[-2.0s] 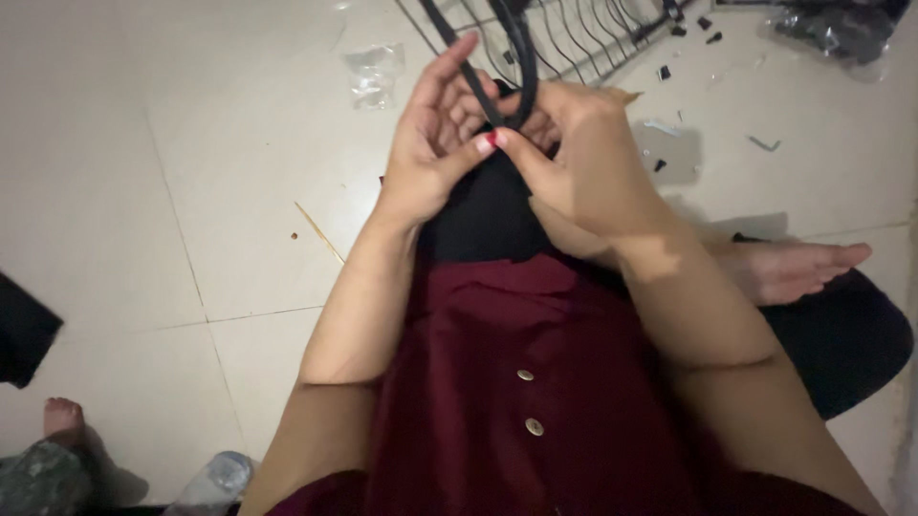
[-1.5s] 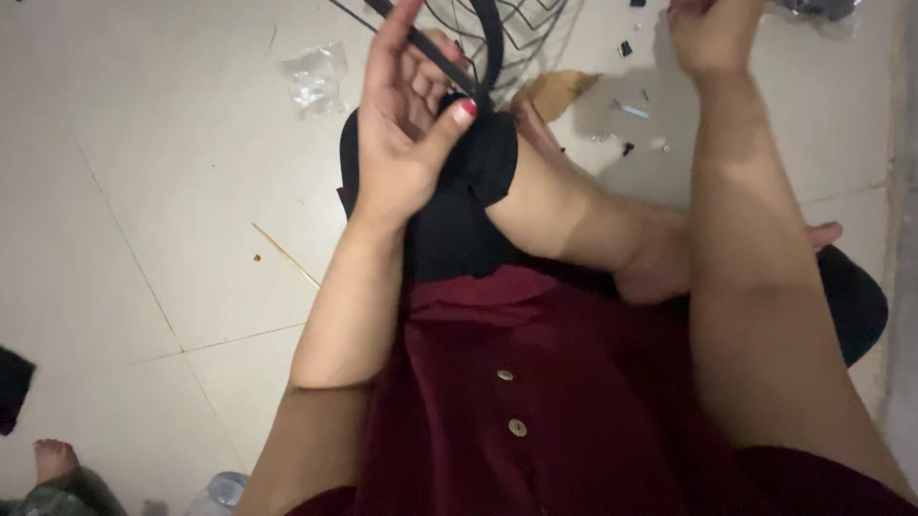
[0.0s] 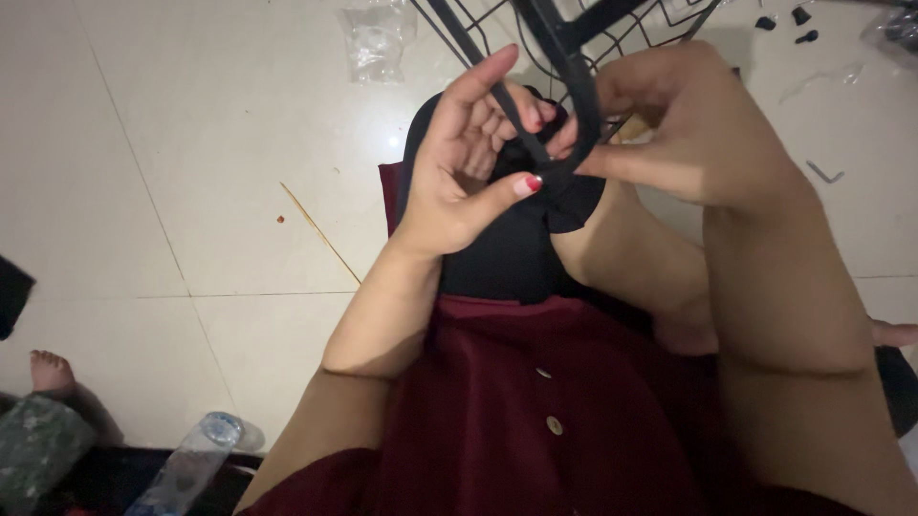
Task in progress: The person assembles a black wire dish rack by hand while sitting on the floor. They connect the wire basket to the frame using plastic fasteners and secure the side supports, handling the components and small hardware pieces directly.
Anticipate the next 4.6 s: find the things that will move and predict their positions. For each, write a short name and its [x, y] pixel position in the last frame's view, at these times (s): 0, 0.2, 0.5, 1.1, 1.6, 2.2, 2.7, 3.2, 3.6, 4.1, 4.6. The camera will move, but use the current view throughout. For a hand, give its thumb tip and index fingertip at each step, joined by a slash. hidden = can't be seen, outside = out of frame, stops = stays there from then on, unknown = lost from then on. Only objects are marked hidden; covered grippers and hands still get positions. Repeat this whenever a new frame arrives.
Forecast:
black dish rack frame with attached basket: [588, 29] [584, 34] [590, 38] [588, 37] [596, 41] [588, 47] [582, 35] [589, 39] [608, 44] [664, 76] [678, 64]
left hand: [539, 185]/[505, 63] [538, 185]/[502, 60] [545, 181]/[512, 58] [551, 187]/[519, 64] [552, 191]/[523, 68] [549, 194]/[519, 73] [532, 192]/[500, 65] [516, 191]/[492, 94] [470, 137]/[477, 122] [470, 110]/[466, 80] [468, 117]/[477, 50]
right hand: [575, 163]/[563, 133] [567, 166]/[566, 141] [582, 161]/[582, 132] [592, 159]/[571, 141] [590, 166]/[575, 145] [586, 168]/[576, 150] [571, 176]/[556, 156] [543, 183]/[531, 163] [512, 128]/[508, 108] [494, 100]/[507, 80] [500, 109]/[510, 85]

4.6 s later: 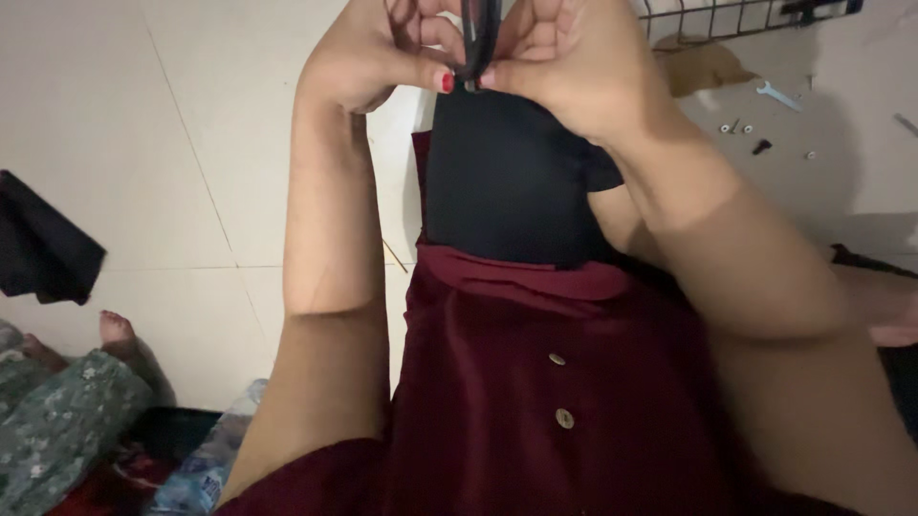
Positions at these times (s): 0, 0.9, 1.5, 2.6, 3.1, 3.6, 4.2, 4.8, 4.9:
black dish rack frame with attached basket: [674, 17] [504, 30] outside outside outside outside outside outside outside
left hand: [455, 87]/[462, 15] [468, 97]/[479, 9] [496, 89]/outside [490, 87]/outside [489, 87]/outside [484, 90]/outside [483, 87]/outside stops
right hand: [486, 76]/[495, 50] [499, 76]/[506, 40] [516, 69]/[519, 44] [515, 71]/[507, 50] [520, 72]/[501, 50] [517, 70]/[500, 33] [510, 56]/[502, 18] [508, 65]/outside [505, 74]/outside

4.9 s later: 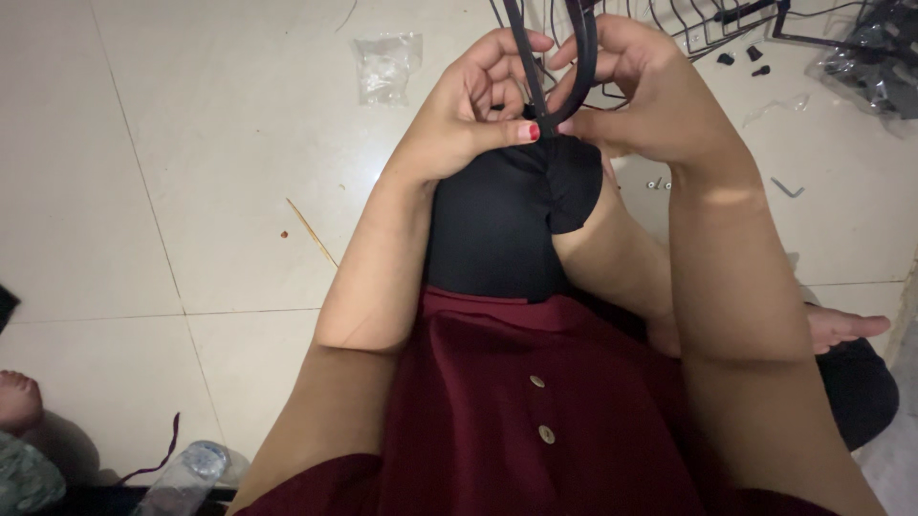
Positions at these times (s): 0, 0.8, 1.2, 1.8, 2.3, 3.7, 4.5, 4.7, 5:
black dish rack frame with attached basket: [631, 11] [634, 21] [634, 21] [642, 12] [649, 9] outside outside outside outside
left hand: [538, 135]/[545, 51] [538, 138]/[548, 45] [541, 136]/[552, 43] [542, 139]/[558, 38] [544, 138]/[561, 33] [536, 141]/[555, 45] [543, 98]/[552, 25] [549, 93]/outside [513, 80]/outside
right hand: [562, 131]/[556, 65] [560, 126]/[555, 114] [570, 120]/[553, 108] [576, 140]/[565, 117] [573, 133]/[565, 120] [572, 147]/[557, 130] [586, 125]/[572, 121] outside [829, 6]/outside

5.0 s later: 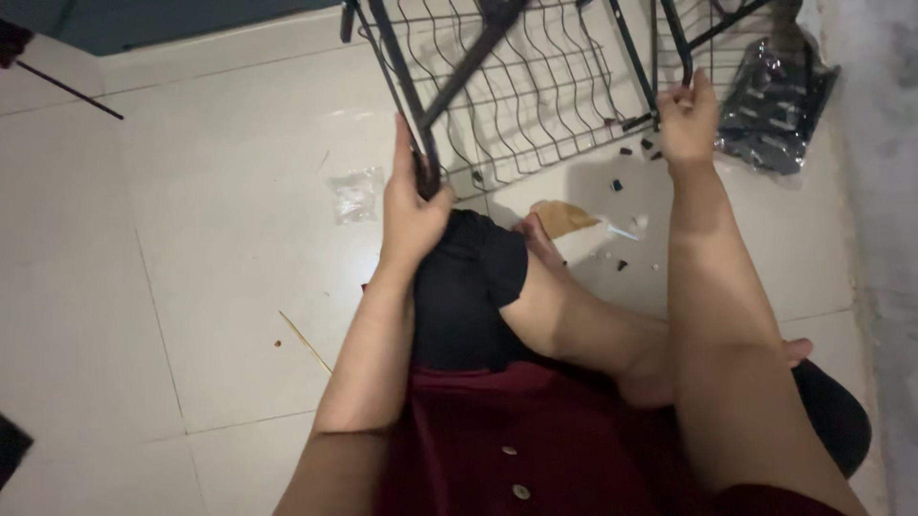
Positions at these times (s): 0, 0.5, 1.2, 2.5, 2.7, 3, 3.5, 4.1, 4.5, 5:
black dish rack frame with attached basket: [524, 86] [507, 92] [686, 148] [652, 160] [650, 190] stops
black wire basket shelf: [710, 40] [710, 40] [710, 40] [710, 40] [710, 40] [710, 40] outside [824, 13] [828, 188] [763, 234]
left hand: [444, 185]/[392, 114] [380, 160]/[372, 93] [550, 134]/[562, 80] [651, 122]/[654, 89] [622, 125]/[644, 64] [624, 115]/[637, 51] [625, 115]/[628, 64] [661, 133]/[660, 131] [623, 193]/[624, 167] [589, 185]/[602, 145]
right hand: [668, 100]/[704, 69] [686, 110]/[689, 95] [834, 250]/[843, 237] [709, 68]/[744, 43] [662, 33]/outside [670, 3]/[686, 1] outside [873, 85]/[850, 39] [779, 284]/[786, 250] [861, 316]/[790, 260]

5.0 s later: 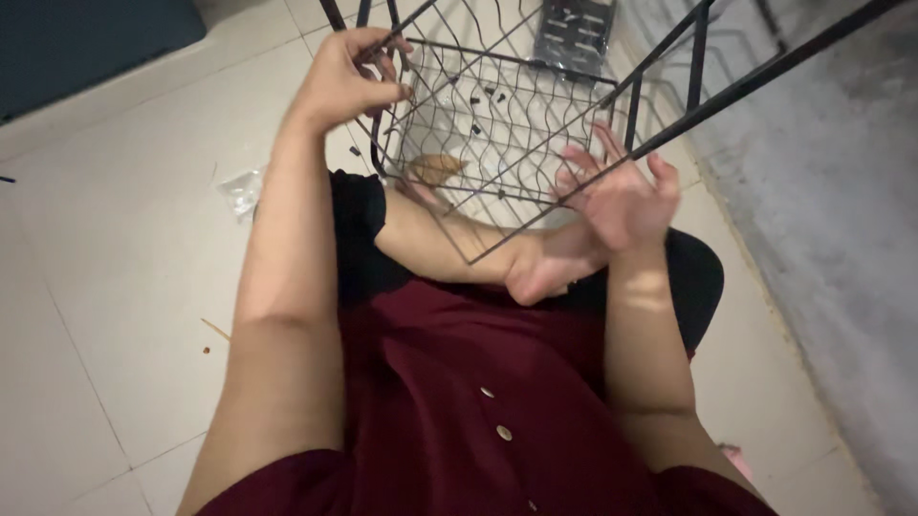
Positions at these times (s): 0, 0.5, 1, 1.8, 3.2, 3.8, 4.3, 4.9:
black dish rack frame with attached basket: [495, 126] [495, 126] [495, 126] [495, 126] [513, 114] [505, 105] [512, 98] [496, 101]
black wire basket shelf: [538, 93] [567, 97] [647, 72] [570, 74] [480, 8] outside outside outside
left hand: [405, 94]/[408, 57] [400, 62]/[401, 27] outside [338, 31]/[380, 45] [389, 45]/[371, 4] [381, 39]/[362, 2] [378, 27]/outside [363, 39]/[355, 8]
right hand: [646, 156]/[592, 130] [581, 176]/[569, 136] [588, 193]/[627, 139] [579, 190]/[588, 139] [572, 76]/[570, 46] [601, 55]/[601, 15] [571, 63]/[582, 22] [553, 60]/[545, 17]

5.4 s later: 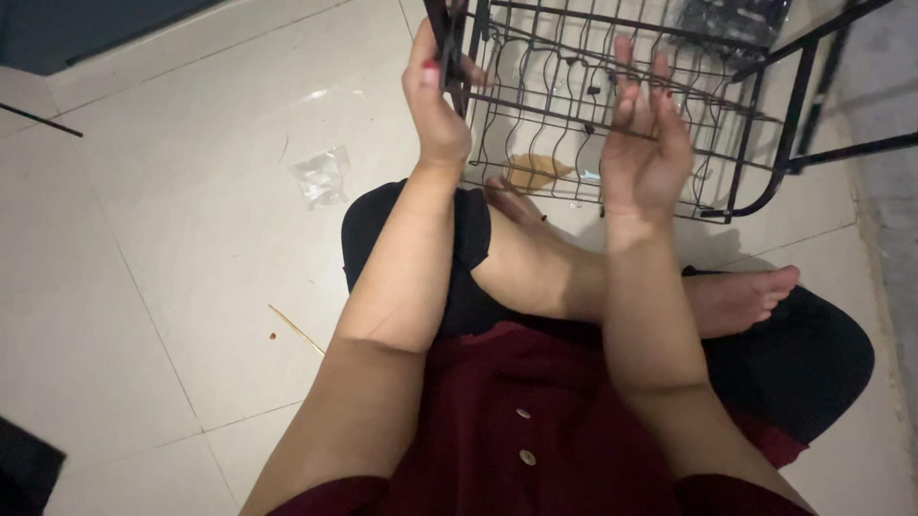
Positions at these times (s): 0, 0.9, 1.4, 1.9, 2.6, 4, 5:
black dish rack frame with attached basket: [610, 115] [614, 108] [585, 104] [572, 102] [557, 85] [569, 114] [523, 121]
black wire basket shelf: [617, 83] [598, 94] [555, 92] [535, 88] [475, 54] [487, 57] [483, 63]
left hand: [418, 66]/[456, 11] [442, 15]/[454, 16] [417, 25]/[427, 14] [542, 122]/[535, 106] [638, 103]/[629, 92] [695, 105]/[689, 98] [624, 142]/[627, 123]
right hand: [665, 98]/[658, 56] [639, 122]/[628, 88] [616, 138]/[576, 146] [881, 107]/[871, 117] [785, 49]/outside [756, 89]/[778, 37] [736, 116]/[729, 77]

